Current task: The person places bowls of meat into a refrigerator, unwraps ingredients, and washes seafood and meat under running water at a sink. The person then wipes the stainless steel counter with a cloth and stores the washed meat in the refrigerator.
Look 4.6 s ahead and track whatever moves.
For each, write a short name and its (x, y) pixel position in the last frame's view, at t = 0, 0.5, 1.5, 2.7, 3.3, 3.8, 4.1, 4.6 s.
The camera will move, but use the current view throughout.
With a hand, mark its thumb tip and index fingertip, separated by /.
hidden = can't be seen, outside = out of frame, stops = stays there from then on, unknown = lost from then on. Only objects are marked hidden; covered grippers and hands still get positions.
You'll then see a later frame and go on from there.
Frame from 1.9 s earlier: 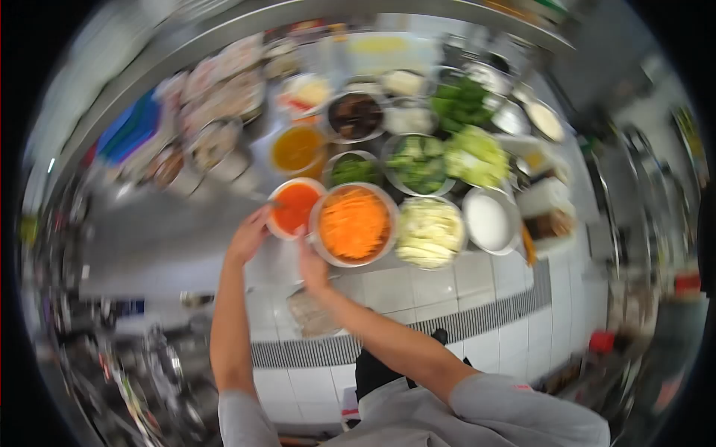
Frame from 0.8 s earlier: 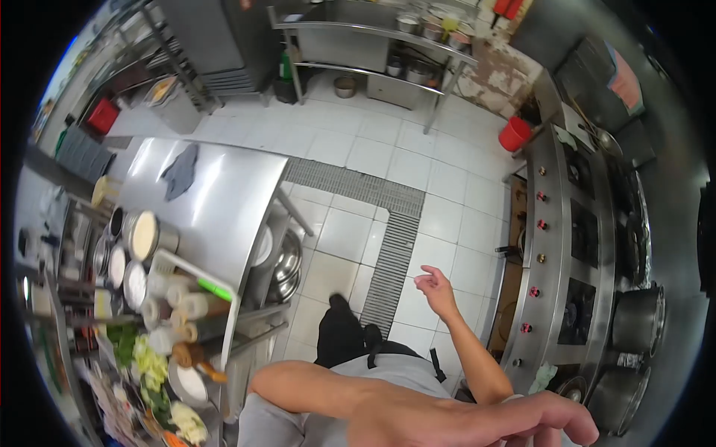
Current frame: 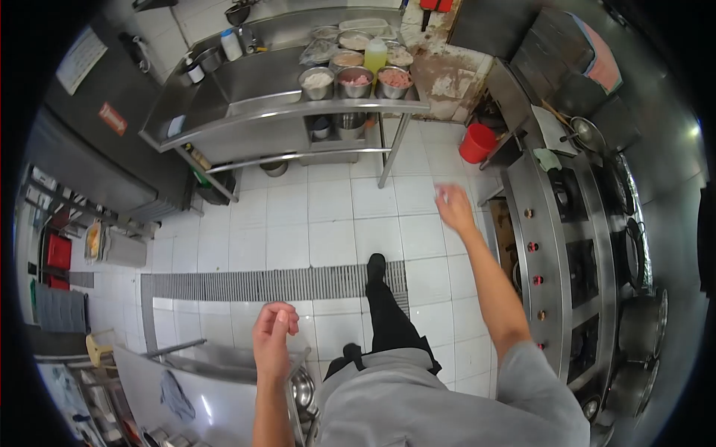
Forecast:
steel bowl of pink meat strips: (394, 80) (394, 80) (398, 63) (398, 76) stops
steel bowl of red sliced meat: (355, 82) (355, 82) (356, 66) (358, 80) stops
left hand: (282, 310)/(291, 313) (311, 168)/(307, 174) (364, 69)/(363, 68) (340, 78)/(333, 77) (335, 61)/(330, 63) (339, 26)/(336, 30) (342, 37)/(342, 38) (322, 53)/(306, 53)
right hand: (438, 199)/(438, 187) (394, 89)/(397, 92) (408, 54)/(401, 56) (410, 68)/(411, 65) (393, 28)/(394, 30) (384, 36)/(385, 37) (389, 38)/(391, 42) (381, 23)/(390, 27)

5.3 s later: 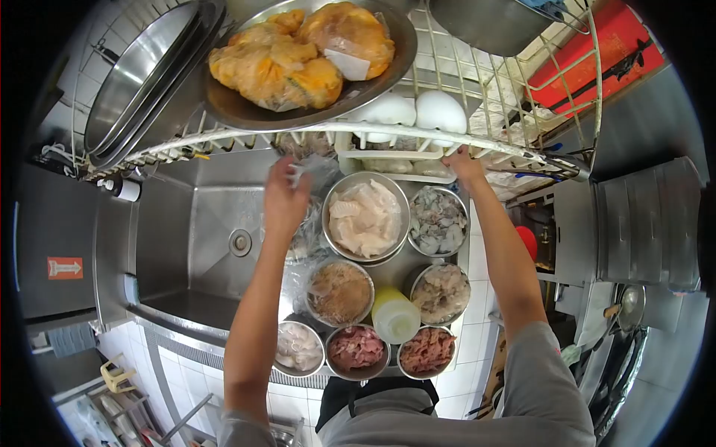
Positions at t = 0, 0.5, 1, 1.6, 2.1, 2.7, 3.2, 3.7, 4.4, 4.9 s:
stacked white plastic baskets of seafood: (401, 154) (412, 149) (379, 150) (238, 271) (206, 357) (190, 397) (185, 418) (179, 445) (163, 446) (149, 427)
steel bowl of pink meat strips: (426, 352) (426, 352) (426, 352) (426, 352) (426, 352) (426, 352) (449, 381) (249, 405) (99, 347) (92, 335)
left hand: (307, 176)/(287, 160) (358, 134)/(356, 125) (290, 131)/(312, 122) (207, 327)/(202, 300) (212, 419)/(200, 393) (209, 443)/(197, 422) outside/(195, 439) outside outside outside/(167, 444)
right hand: (442, 153)/(445, 151) (464, 149)/(463, 148) (442, 162)/(448, 147) (314, 239)/(311, 232) (441, 237)/(436, 225) (456, 353)/(457, 341) (478, 382)/(478, 364) (286, 413)/(264, 383) (93, 348)/(85, 328) (86, 334)/(78, 309)

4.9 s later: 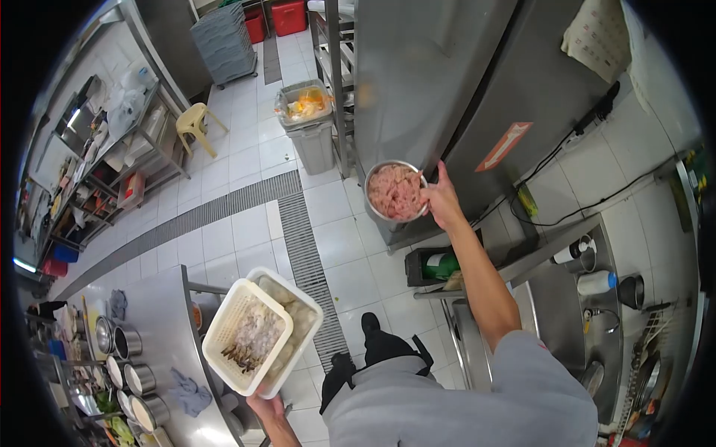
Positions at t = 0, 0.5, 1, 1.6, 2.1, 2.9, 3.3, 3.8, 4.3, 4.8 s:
stacked white plastic baskets of seafood: (261, 332) (275, 319) (346, 223) (403, 127) stops
steel bowl of pink meat strips: (396, 191) (363, 226) (413, 274) (375, 224) (408, 177) (456, 176) (448, 165) hidden hidden hidden
steel refrigerator door: (414, 84) (322, 103) (278, 131) stops
left hand: (259, 386)/(251, 370) (268, 371)/(261, 355) (318, 252)/(318, 247) (398, 134)/(388, 127) (368, 142)/(370, 136) (316, 218)/(318, 220) (357, 259)/(361, 260) (357, 260)/(361, 261) (417, 363)/(422, 368) outside/(536, 441)
right hand: (422, 196)/(441, 165) (390, 225)/(385, 197) (438, 287)/(437, 267) (390, 246)/(400, 237) (408, 185)/(415, 189) (461, 182)/(465, 176) (451, 166)/(457, 161) (367, 240)/(372, 230) (420, 418)/(427, 418) outside

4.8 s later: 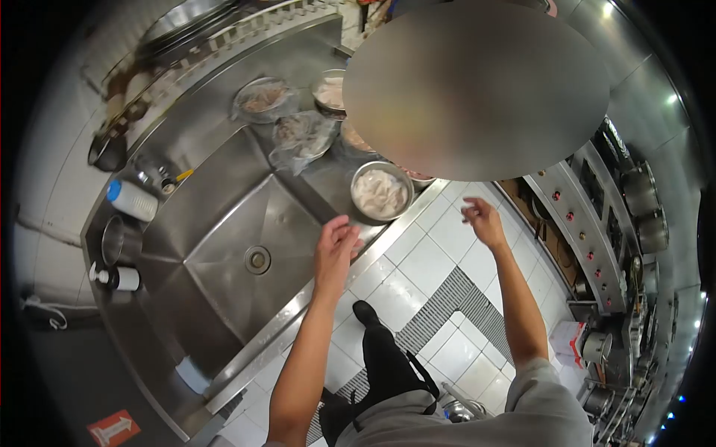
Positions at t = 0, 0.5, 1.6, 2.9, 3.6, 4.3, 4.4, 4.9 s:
steel bowl of white squid pieces: (380, 192) (356, 201) (260, 336) outside outside outside outside (183, 442)
steel bowl of red sliced meat: hidden (410, 163) (375, 198) (375, 198) hidden hidden hidden hidden
steel bowl of pale chicken pieces: hidden (413, 87) (418, 92) (235, 247) outside (143, 382) (139, 374) (148, 421)
left hand: (356, 229)/(348, 220) (340, 227)/(330, 227) (260, 371)/(246, 368) outside outside outside outside (194, 442)/(195, 445)
right hand: (465, 209)/(465, 201) (429, 172)/(439, 170) (428, 106)/(427, 106) (268, 206)/(269, 192) outside (154, 378)/(150, 372) (152, 373)/(143, 366) (200, 429)/(197, 425)

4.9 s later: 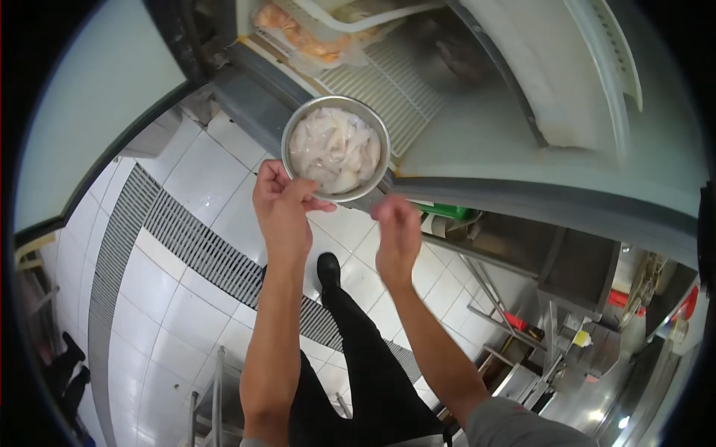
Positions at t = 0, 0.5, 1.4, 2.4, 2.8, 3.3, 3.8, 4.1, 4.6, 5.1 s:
steel bowl of white squid pieces: (336, 149) (376, 106) hidden (406, 50) (411, 46) (411, 46) (411, 46) (411, 46) hidden hidden
steel bowl of red sliced meat: hidden hidden (570, 337) (386, 156) (370, 81) (381, 89) (421, 94) (426, 95) hidden hidden
left hand: (310, 179)/(295, 179) (350, 127)/(336, 114) (342, 78)/(335, 71) (390, 52)/(387, 55) (334, 115)/(335, 102) (371, 95)/(353, 86) (412, 106)/(402, 93) (397, 108)/(388, 107) (469, 353)/(472, 348) (569, 362)/(571, 357)
right hand: (390, 222)/(392, 211) (482, 352)/(488, 346) (564, 341)/(568, 340) (371, 204)/(378, 202) (357, 114)/(366, 110) (400, 101)/(407, 88) (387, 218)/(393, 204) (401, 298)/(403, 284) (485, 378)/(490, 376) (583, 337)/(583, 345)

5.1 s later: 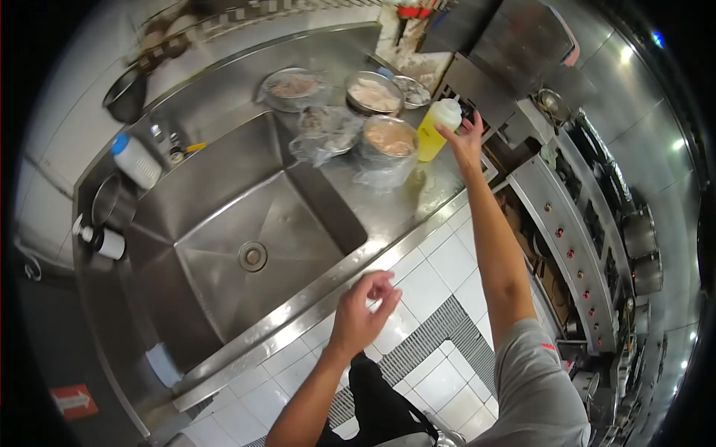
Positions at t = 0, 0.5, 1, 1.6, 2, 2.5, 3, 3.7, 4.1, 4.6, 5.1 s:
squeeze bottle of yellow liquid: (437, 130) (434, 173) (245, 393) outside (141, 429) hidden hidden hidden hidden hidden hidden
plastic-wrapped bowl of orange minced meat: (389, 140) (389, 140) (389, 140) (386, 151) (384, 158) (381, 169) stops
plastic-wrapped bowl of grey shrimp: (328, 131) (328, 131) (328, 131) (328, 131) (328, 131) (328, 131) (322, 130) (338, 133) (344, 131) stops
plastic-wrapped bowl of pinkish meat: (293, 88) (293, 88) (293, 88) (293, 88) (293, 88) (293, 88) (293, 88) (294, 85) (288, 97) (249, 151) (464, 189)
stacked steel bowls with white fish slices: (374, 95) (374, 95) (374, 95) (374, 95) (374, 95) (374, 95) (374, 95) (374, 95) (374, 95) (371, 90) (398, 67)
left hand: (396, 297)/(390, 280) (440, 208)/(416, 169) (282, 393)/(211, 378) outside (141, 426)/(134, 436) (145, 434)/(139, 437) (282, 398)/(277, 393) (293, 86)/(274, 99) (279, 109)/(266, 115) (237, 175)/(229, 174) (445, 204)/(437, 197)
right hand: (438, 130)/(472, 118) (430, 180)/(448, 150) (350, 185)/(354, 160) (384, 163)/(399, 141) (391, 177)/(400, 146) (370, 198)/(388, 168) (333, 136)/(337, 126) (351, 143)/(350, 137) (392, 111)/(394, 105) (389, 112)/(378, 110) (422, 89)/(410, 90)

